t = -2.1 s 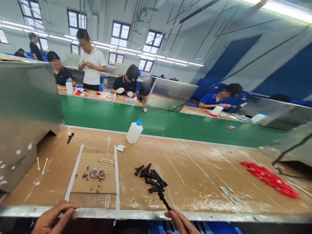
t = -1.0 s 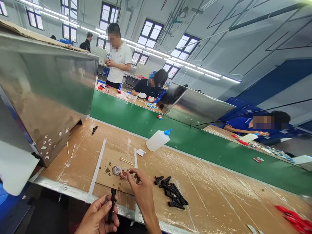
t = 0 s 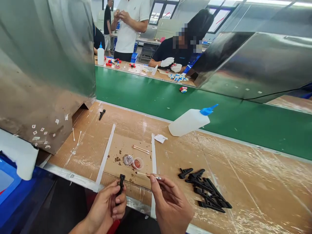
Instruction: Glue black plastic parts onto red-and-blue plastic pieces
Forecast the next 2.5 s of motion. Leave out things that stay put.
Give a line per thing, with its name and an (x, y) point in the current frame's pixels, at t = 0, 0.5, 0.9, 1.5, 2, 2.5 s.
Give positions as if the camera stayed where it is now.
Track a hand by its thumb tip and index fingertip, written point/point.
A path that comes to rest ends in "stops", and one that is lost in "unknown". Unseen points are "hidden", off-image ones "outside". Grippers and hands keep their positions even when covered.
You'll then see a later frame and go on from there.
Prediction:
cotton swab applicator: (148, 175) (135, 181) (133, 180) stops
right hand: (151, 178)/(154, 177) (137, 185)/(138, 182) (135, 184)/(136, 181) (134, 186)/(136, 183) (132, 186)/(135, 184) (131, 185)/(136, 184)

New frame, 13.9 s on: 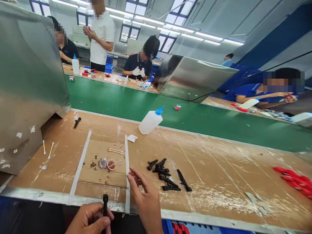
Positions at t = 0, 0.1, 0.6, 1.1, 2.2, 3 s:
black plastic part: (105, 208) (105, 203) (104, 196) stops
cotton swab applicator: (117, 163) (117, 163) (117, 163) (123, 165) (116, 190) (115, 190)
left hand: (111, 215)/(112, 221) (111, 208)/(113, 215) (107, 197)/(112, 204) (107, 199)/(112, 205) (108, 201)/(114, 205) (109, 201)/(115, 205)
right hand: (131, 176)/(130, 169) (124, 168)/(123, 162) (118, 164)/(118, 163) (125, 166)/(127, 165) (119, 190)/(122, 189) (117, 193)/(121, 191)

